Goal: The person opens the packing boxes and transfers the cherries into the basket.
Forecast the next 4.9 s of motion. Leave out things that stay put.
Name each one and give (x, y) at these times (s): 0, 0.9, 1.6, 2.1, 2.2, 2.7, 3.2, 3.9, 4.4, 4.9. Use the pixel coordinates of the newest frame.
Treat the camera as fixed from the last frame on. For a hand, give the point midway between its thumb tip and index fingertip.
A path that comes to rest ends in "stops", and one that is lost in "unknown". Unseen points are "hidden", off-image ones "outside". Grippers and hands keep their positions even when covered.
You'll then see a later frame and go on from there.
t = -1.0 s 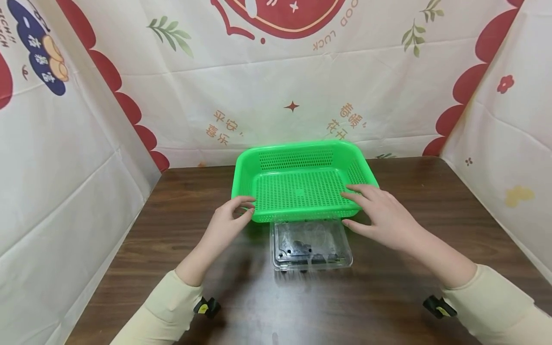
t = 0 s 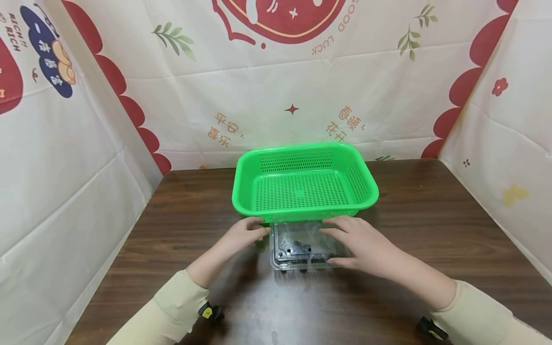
clear plastic clamshell box: (309, 246) (308, 247) (309, 248) (309, 252) (309, 252) (311, 253) (320, 253) (313, 258) stops
left hand: (276, 225) (283, 223) (282, 224) (281, 221) (283, 222) (283, 225) (289, 233) (278, 234) (281, 229) (285, 226)
right hand: (333, 246) (331, 253) (336, 258) (338, 257) (336, 257) (311, 264) (310, 270) (317, 285) (331, 279) (337, 277)

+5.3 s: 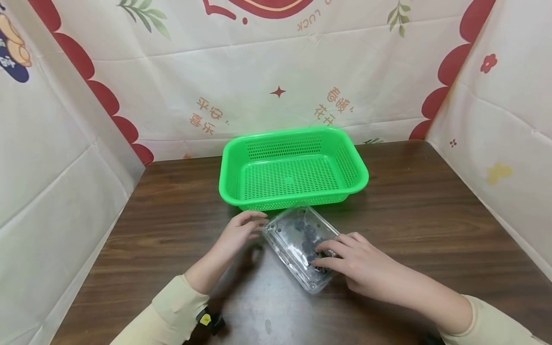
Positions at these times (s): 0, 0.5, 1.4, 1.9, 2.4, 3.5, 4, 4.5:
clear plastic clamshell box: (304, 247) (305, 247) (308, 247) (311, 244) (309, 239) (309, 233) stops
left hand: (271, 220) (269, 223) (274, 237) (276, 240) (277, 244) (281, 245) (284, 246) (286, 246)
right hand: (338, 266) (328, 273) (330, 269) (334, 263) (336, 256) (339, 246) (335, 242) (308, 248)

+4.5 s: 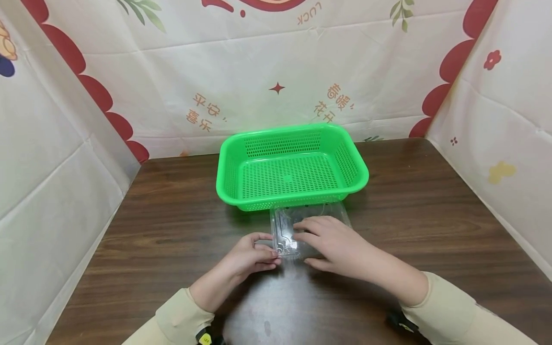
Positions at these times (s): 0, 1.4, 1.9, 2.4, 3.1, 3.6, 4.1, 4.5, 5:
clear plastic clamshell box: (310, 231) (315, 228) (317, 227) (315, 228) (310, 231) (303, 232) stops
left hand: (285, 247) (288, 247) (287, 246) (286, 242) (283, 244) (277, 243) stops
right hand: (308, 249) (293, 254) (290, 245) (288, 249) (320, 250) (341, 252) (348, 255) (348, 252) (354, 252)

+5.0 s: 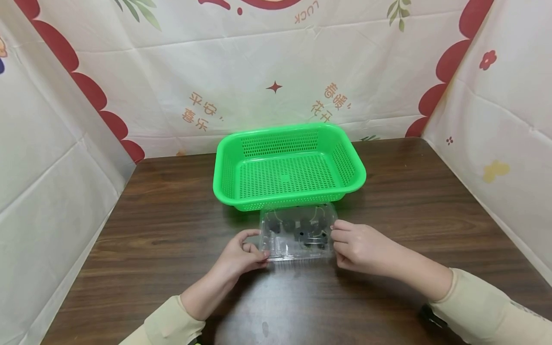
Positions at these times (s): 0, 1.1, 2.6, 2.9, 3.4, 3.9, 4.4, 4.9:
clear plastic clamshell box: (298, 234) (299, 236) (324, 239) (331, 239) (337, 239) (341, 240) (346, 240) (350, 242)
left hand: (274, 244) (274, 244) (296, 238) (301, 238) (306, 237) stops
right hand: (352, 252) (354, 245) (381, 239) (390, 237) (382, 224) (382, 218) (383, 213) (386, 216)

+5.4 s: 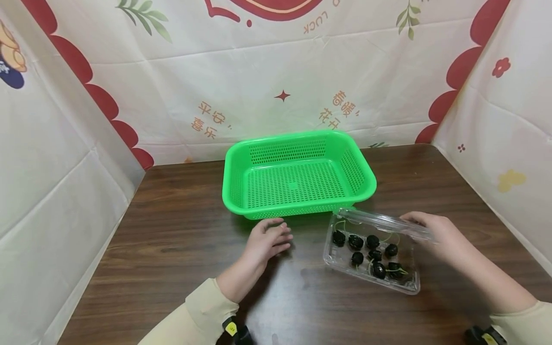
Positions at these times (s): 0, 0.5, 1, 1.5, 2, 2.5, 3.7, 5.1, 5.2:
clear plastic clamshell box: (374, 252) (390, 251) (399, 252) (409, 246) (410, 232) (409, 214) (410, 196) stops
green plastic basket: (298, 175) (298, 175) (297, 177) (294, 180) (289, 180) stops
left hand: (293, 222) (281, 211) (278, 212) (273, 214) (266, 215) (262, 216) stops
right hand: (412, 227) (431, 230) (441, 233) (452, 232) (455, 228) (456, 225) (450, 202) (442, 212) (442, 213)

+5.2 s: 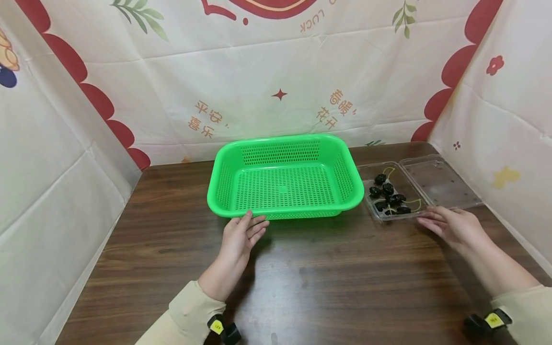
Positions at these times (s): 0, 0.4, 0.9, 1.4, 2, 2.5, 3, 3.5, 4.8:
pair of dark cherries with stems: hidden hidden hidden (383, 205) (383, 205) (381, 206) (382, 206) (380, 200) (338, 165)
left hand: (260, 213) (253, 212) (223, 211) (210, 192) (217, 182) (221, 175) stops

